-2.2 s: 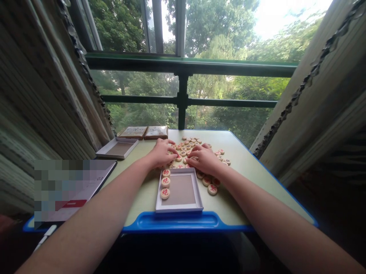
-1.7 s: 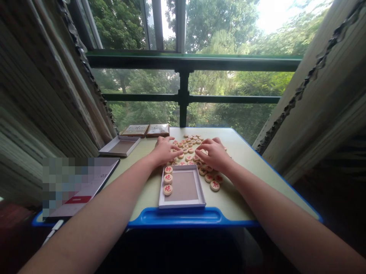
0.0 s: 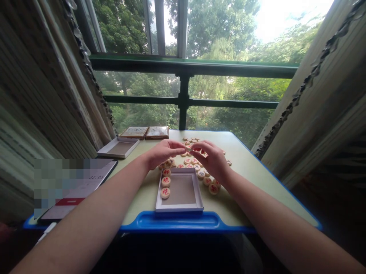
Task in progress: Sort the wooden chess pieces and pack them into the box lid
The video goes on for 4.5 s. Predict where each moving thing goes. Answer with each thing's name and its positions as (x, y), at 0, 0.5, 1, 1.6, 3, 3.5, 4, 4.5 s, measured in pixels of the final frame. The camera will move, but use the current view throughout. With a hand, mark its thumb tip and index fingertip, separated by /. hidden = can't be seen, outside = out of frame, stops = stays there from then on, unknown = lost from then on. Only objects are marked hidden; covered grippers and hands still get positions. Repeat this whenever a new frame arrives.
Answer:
round wooden chess piece with red character: (188, 149) (186, 152) (186, 154) (192, 151) (175, 190) (166, 189) stops
left hand: (187, 152)/(189, 150) (185, 156)/(190, 151) (186, 157)/(190, 151) (191, 157)/(193, 153) (162, 213)/(165, 165) stops
right hand: (192, 151)/(191, 150) (189, 157)/(189, 149) (189, 157)/(189, 152) (192, 156)/(191, 151) (175, 195)/(181, 192) (169, 194)/(172, 189) (164, 196)/(170, 190) (164, 196)/(167, 188)

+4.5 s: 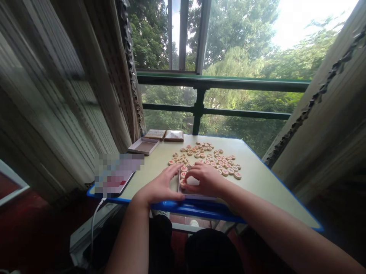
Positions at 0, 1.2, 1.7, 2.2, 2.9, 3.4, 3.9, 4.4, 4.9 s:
left hand: (183, 198)/(184, 164) (183, 200)/(182, 164) (184, 199)/(184, 165) (191, 161)/(189, 153) (191, 148)/(192, 146) (183, 149)/(189, 149) (184, 150)/(188, 147) (180, 153)/(188, 153) (182, 151)/(189, 151)
right hand: (184, 186)/(186, 181) (222, 145)/(221, 145) (229, 148)/(227, 149) (227, 153)/(226, 155) (214, 156)/(212, 158) (221, 156)/(214, 156) (226, 158)/(223, 159) (224, 160)/(219, 159) (214, 155)/(218, 158)

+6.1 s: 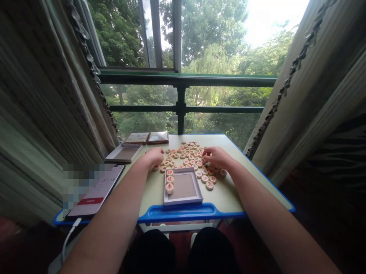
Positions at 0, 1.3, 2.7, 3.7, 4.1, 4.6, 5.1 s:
round wooden chess piece with red character: hidden (203, 157) (187, 179) (186, 176) (184, 188) (179, 192) (177, 191)
left hand: (161, 160)/(162, 155) (156, 165)/(158, 157) (171, 171)/(167, 172) (174, 161)/(168, 166) (177, 159)/(171, 164) (175, 154)/(169, 161) (175, 153)/(170, 159)
right hand: (205, 158)/(203, 158) (202, 156)/(200, 157) (188, 177)/(186, 177) (187, 175)/(185, 174) (188, 185)/(185, 185) (181, 190)/(182, 188) (180, 189)/(182, 188)

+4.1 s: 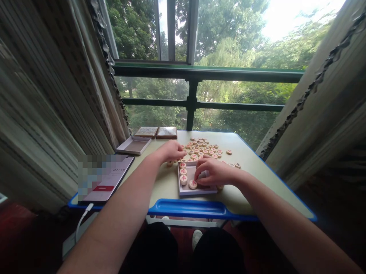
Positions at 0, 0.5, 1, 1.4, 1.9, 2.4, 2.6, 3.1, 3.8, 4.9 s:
round wooden chess piece with red character: (193, 184) (188, 188) (185, 187) stops
left hand: (187, 154)/(180, 159) (185, 149)/(179, 155) (185, 147)/(179, 154) (186, 148)/(180, 154) (185, 147)/(179, 154) (185, 147)/(179, 154) (185, 147)/(179, 153) (189, 149)/(188, 154) (196, 149)/(193, 157) (191, 144)/(186, 153)
right hand: (198, 181)/(195, 181) (191, 186)/(192, 183) (190, 184)/(192, 184) (185, 181)/(182, 177) (185, 180)/(183, 180) (186, 189)/(185, 189) (186, 187)/(186, 187) (203, 154)/(201, 155) (204, 156)/(202, 158) (206, 157)/(204, 156)

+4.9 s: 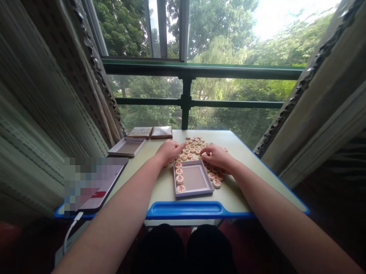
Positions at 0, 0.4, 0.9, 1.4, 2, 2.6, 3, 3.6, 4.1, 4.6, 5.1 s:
round wooden chess piece: (202, 157) (201, 156) (191, 173) (191, 173) (199, 153) hidden hidden hidden hidden hidden hidden
left hand: (186, 144)/(182, 154) (187, 147)/(182, 154) (186, 147)/(182, 153) (185, 147)/(179, 153) (181, 149)/(182, 151) (182, 152)/(187, 153) (186, 152)/(185, 154) (184, 152)/(184, 154) (185, 146)/(185, 153) (181, 147)/(180, 152) (183, 153)/(182, 152)
right hand: (201, 157)/(200, 156) (199, 156)/(200, 155) (192, 172)/(192, 170) (192, 174)/(191, 171) (199, 156)/(198, 154) (205, 153)/(201, 153) (214, 148)/(209, 147) (215, 149)/(208, 147) (198, 157)/(193, 161) (200, 150)/(199, 154) (199, 151)/(198, 156)

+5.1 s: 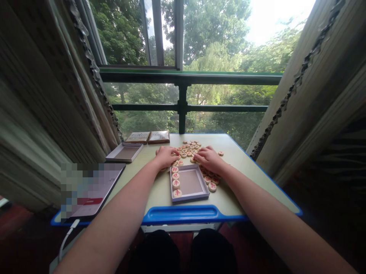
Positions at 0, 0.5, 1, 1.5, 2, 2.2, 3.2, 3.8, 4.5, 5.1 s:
round wooden chess piece with red character: hidden (177, 154) (176, 156) (184, 149) (188, 152) (188, 154) (177, 193) (176, 191) stops
left hand: (180, 156)/(179, 155) (180, 156)/(181, 153) (179, 155)/(176, 155) (186, 148)/(185, 147) (191, 152)/(189, 149) (190, 154)/(188, 153) (181, 155)/(172, 158) (180, 153)/(172, 157) (178, 157)/(170, 161) (181, 157)/(174, 161)
right hand: (195, 153)/(195, 159) (194, 152)/(193, 159) (195, 151)/(194, 157) (193, 157)/(191, 147) (190, 156)/(189, 150) (189, 157)/(188, 152) (181, 193)/(179, 188) (182, 191)/(177, 190) (190, 161)/(187, 163) (191, 161)/(191, 163)

